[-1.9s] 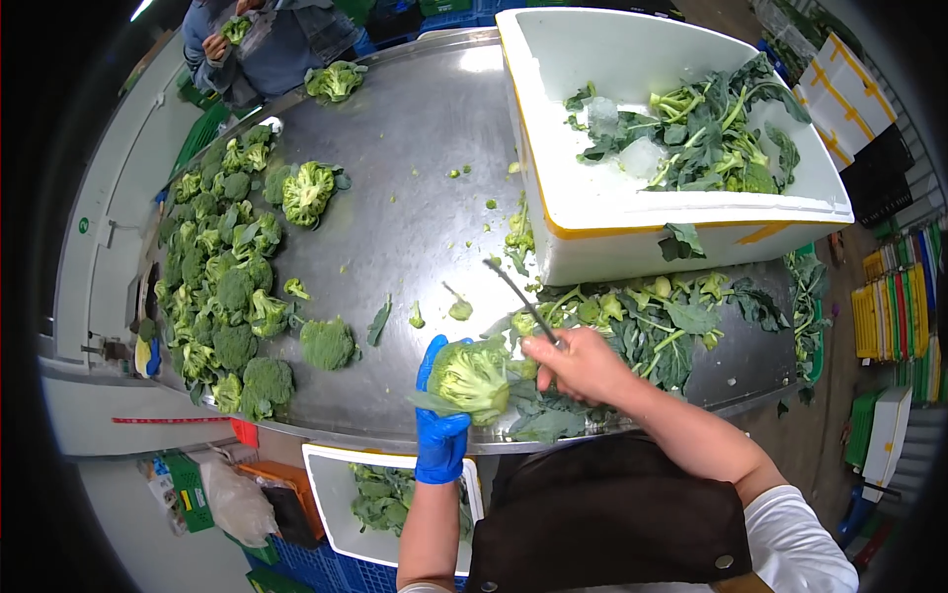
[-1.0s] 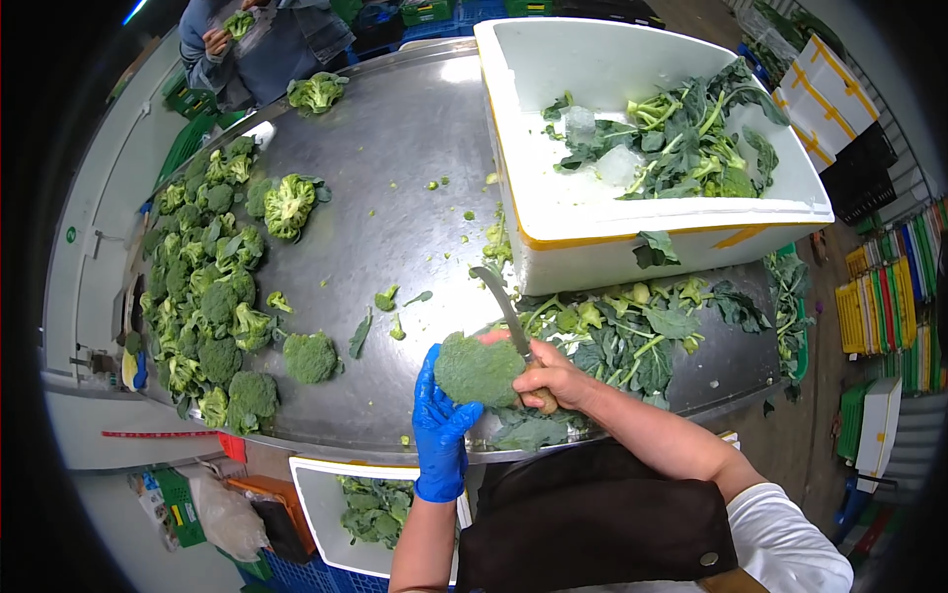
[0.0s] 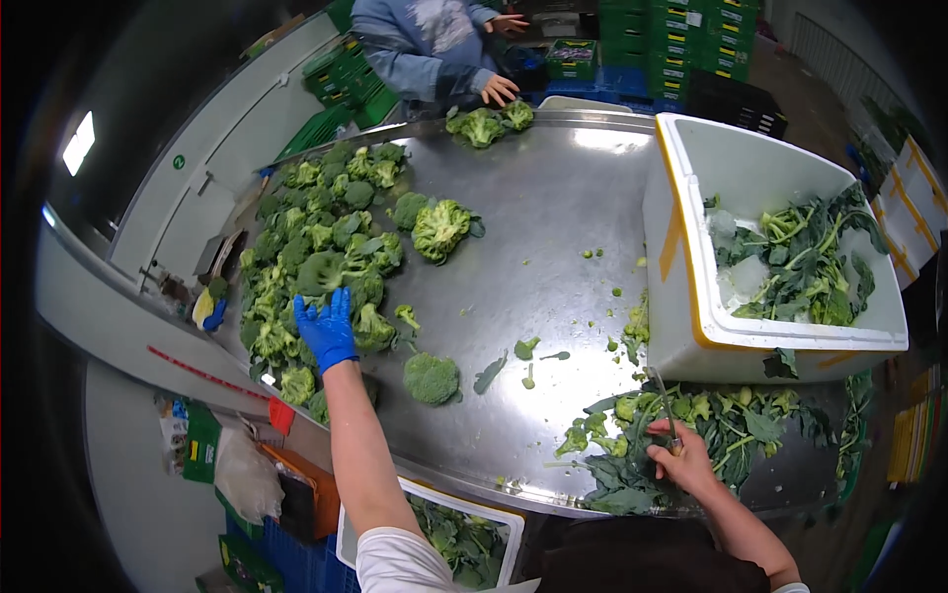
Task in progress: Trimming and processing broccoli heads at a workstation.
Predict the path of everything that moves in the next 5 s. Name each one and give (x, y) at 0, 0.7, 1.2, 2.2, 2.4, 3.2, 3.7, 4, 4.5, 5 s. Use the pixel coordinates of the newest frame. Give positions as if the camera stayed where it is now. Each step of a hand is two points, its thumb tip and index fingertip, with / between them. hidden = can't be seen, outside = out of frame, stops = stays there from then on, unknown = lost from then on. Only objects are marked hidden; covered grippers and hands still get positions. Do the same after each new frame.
curved knife with wooden handle: (668, 415) (840, 415) (824, 309) (865, 256) (897, 228) (749, 433) (703, 416) (711, 408) (676, 456) (719, 445)
large leafy broccoli head: (818, 294) (818, 294) (842, 285) (878, 262) (899, 256) (704, 446) (623, 427) (635, 456) (621, 448) (603, 457)
long-stemmed broccoli leaf: hidden hidden hidden hidden hidden (813, 339) (781, 332) (781, 341) (745, 348) hidden
left hand: (302, 303)/(311, 292) (654, 320)/(682, 290) (747, 328)/(758, 294) (742, 325)/(743, 300) (748, 316)/(749, 289) (688, 463)/(677, 405) (590, 449)/(603, 425) (618, 459)/(613, 421) (603, 446)/(610, 431) (612, 454)/(615, 427)
right hand: (649, 453)/(651, 434) (824, 414)/(832, 395) (842, 321)/(842, 307) (880, 296)/(876, 254) (911, 285)/(906, 236) (774, 469)/(774, 382) (682, 443)/(688, 411) (690, 450)/(692, 417) (703, 473)/(696, 473) (701, 453)/(701, 451)

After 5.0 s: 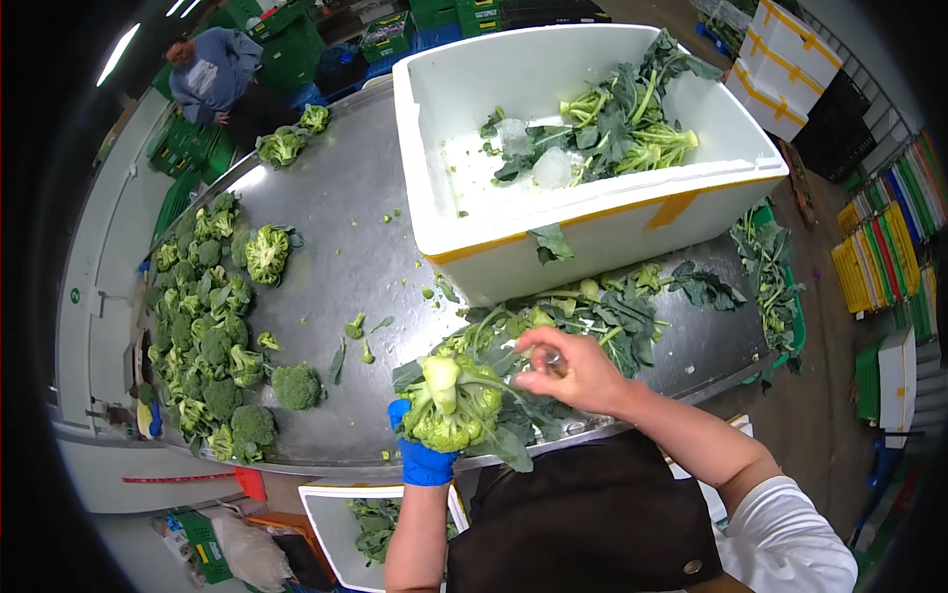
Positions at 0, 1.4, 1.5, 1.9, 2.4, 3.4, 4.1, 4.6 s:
curved knife with wooden handle: (545, 357) (477, 384) (520, 379) (506, 344) (523, 352) (537, 337) (522, 338) (515, 354)
large leafy broccoli head: (452, 405) (475, 411) (477, 407) (474, 408) (468, 401) (477, 376) (468, 373) (469, 377)
left hand: (439, 401)/(444, 373) (439, 398)/(442, 376) (448, 398)/(449, 369) (447, 411)/(444, 369) (438, 404)/(438, 371) (467, 413)/(431, 347) (480, 424)/(409, 349) (480, 433)/(398, 353)
right hand: (518, 374)/(531, 370) (493, 397)/(488, 375) (504, 388)/(506, 378) (520, 369)/(525, 341) (527, 372)/(524, 340) (526, 356)/(519, 359) (505, 373)/(515, 373) (514, 362)/(502, 388)

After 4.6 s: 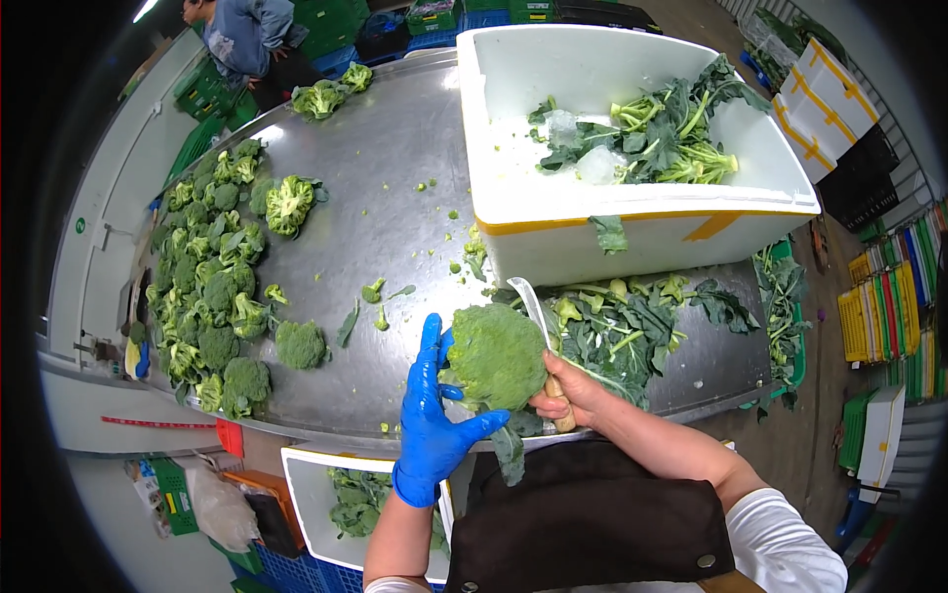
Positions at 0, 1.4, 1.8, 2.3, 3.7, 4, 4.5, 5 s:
curved knife with wooden handle: (542, 341) (526, 322) (527, 312) (482, 317) (517, 368) (536, 349) (513, 360) (485, 330)
large leafy broccoli head: (496, 357) (466, 353) (461, 357) (432, 363) hidden hidden hidden hidden
pile of broccoli leaves and trimmings: (610, 338) (610, 338) (610, 338) (610, 338) (610, 338) (610, 338) (576, 353) (594, 353)
handful of small broccoli florets: hidden hidden hidden hidden hidden (460, 359) (460, 359) (429, 365)
left hand: (504, 415)/(431, 321) (421, 350)/(437, 330) (391, 360)/(433, 346) (387, 372)/(412, 352) (271, 281)/(272, 261) (417, 411)/(418, 367) (437, 397)/(422, 362) (431, 379)/(410, 348)
right hand: (540, 349)/(523, 374) (512, 358)/(507, 320) (508, 337)/(504, 335) (468, 349)/(474, 357) (499, 375)/(503, 370) (524, 359)/(537, 334) (531, 380)/(524, 344) (508, 357)/(505, 330)

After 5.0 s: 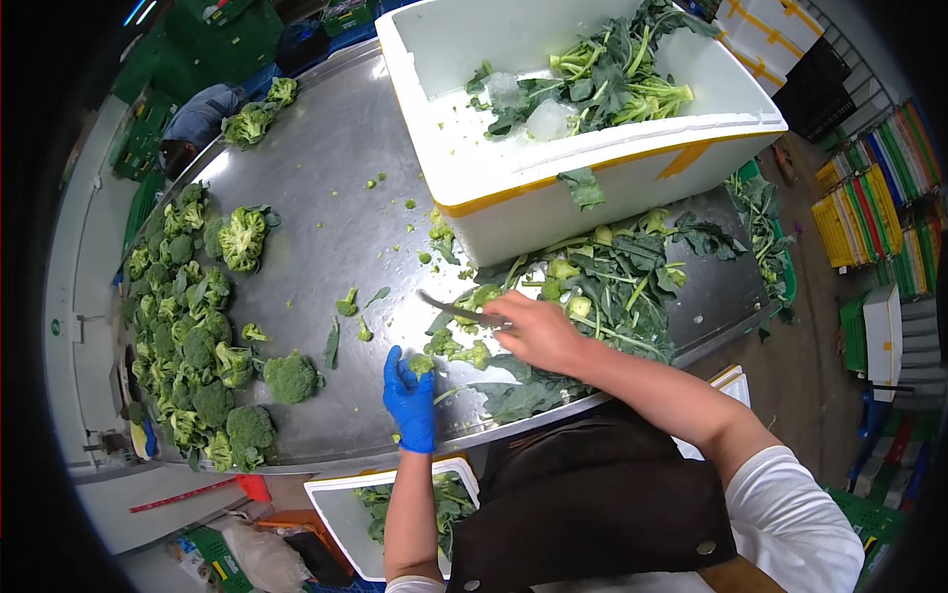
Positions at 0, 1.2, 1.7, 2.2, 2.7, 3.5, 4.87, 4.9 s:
curved knife with wooden handle: (471, 314) (513, 300) (484, 343) (396, 423) (438, 406) (479, 387) (534, 316) (537, 313)
handful of small broccoli florets: (424, 363) (369, 329) (465, 366) (412, 425) (399, 545) hidden hidden hidden
left hand: (429, 376)/(399, 350) (369, 314)/(369, 303) (451, 352)/(461, 343) (399, 421)/(407, 399) (398, 541)/(396, 532) (376, 402)/(344, 381) (499, 330)/(482, 284) (504, 342)/(486, 291)
right hand: (502, 337)/(492, 309) (509, 337)/(512, 316) (477, 362)/(479, 337) (429, 441)/(407, 411) (453, 430)/(442, 413) (485, 413)/(479, 401) (547, 345)/(548, 329) (548, 342)/(549, 324)

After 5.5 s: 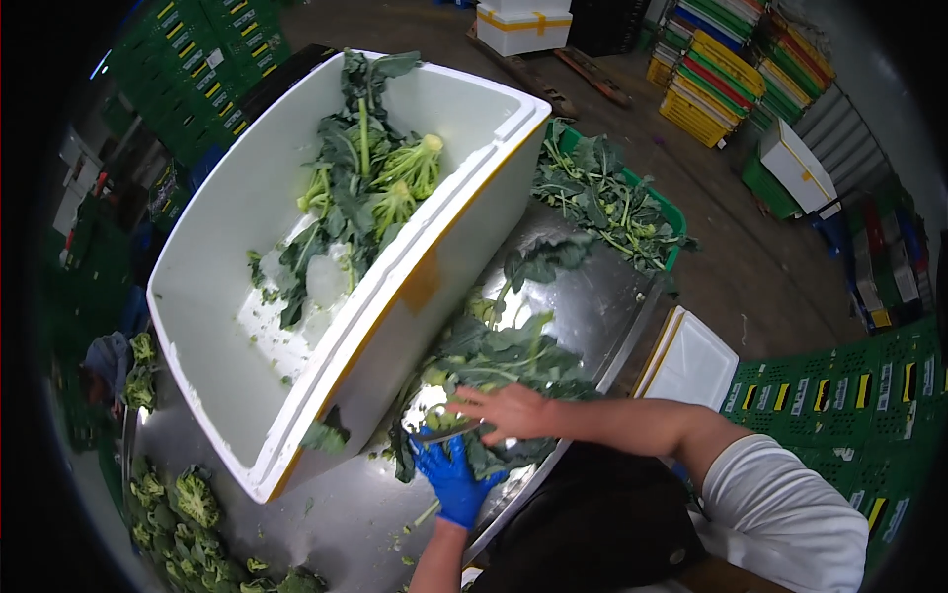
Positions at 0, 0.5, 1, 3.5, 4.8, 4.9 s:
curved knife with wooden handle: (456, 430) (602, 211) (596, 262) hidden (512, 345) (507, 335)
pile of broccoli leaves and trimmings: (496, 378) (590, 200) (591, 209) stops
left hand: (504, 476)/(452, 431) (595, 270)/(569, 224) (456, 421)/(405, 420) (364, 361)/(316, 326) (483, 451)/(458, 427) (437, 474)/(399, 457)
right hand: (489, 440)/(451, 405) (614, 234)/(611, 210) (586, 301)/(584, 299) (528, 242)/(543, 207) (526, 354)/(524, 350) (519, 340)/(517, 336)

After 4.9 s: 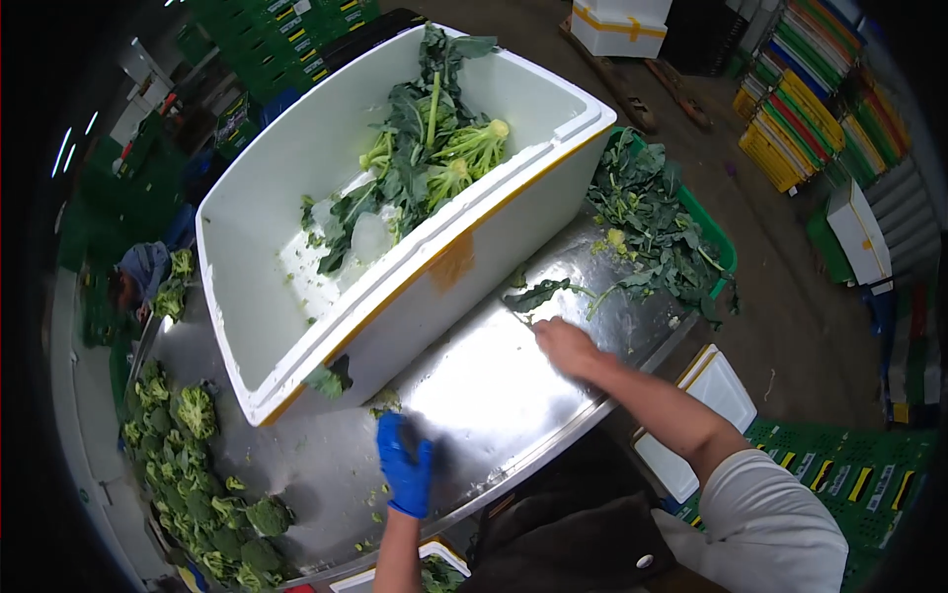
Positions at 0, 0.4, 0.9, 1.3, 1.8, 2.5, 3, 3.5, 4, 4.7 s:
curved knife with wooden handle: (533, 329) (590, 283) (518, 370) (518, 370) (523, 364) (530, 356) (568, 267) (499, 312) (469, 409) (430, 383)
broccoli head with long stalk: (472, 148) (472, 148) (472, 148) (472, 148) (472, 148) (473, 156) (320, 115) (409, 386) (430, 444) (437, 437)
left hand: (429, 444)/(398, 418) (492, 423)/(473, 385) (310, 439)/(301, 410) (281, 321)/(280, 288) (419, 221)/(420, 193) (484, 152)/(482, 130) (276, 153)/(262, 136) (389, 463)/(338, 439) (431, 492)/(404, 458) (465, 461)/(411, 419)
right hand: (545, 337)/(544, 332) (587, 294)/(588, 287) (557, 341)/(552, 332) (554, 374)/(557, 345) (544, 391)/(551, 385) (558, 383)/(560, 367) (543, 306)/(536, 302) (470, 380)/(437, 337) (455, 472)/(445, 391) (442, 440)/(446, 400)

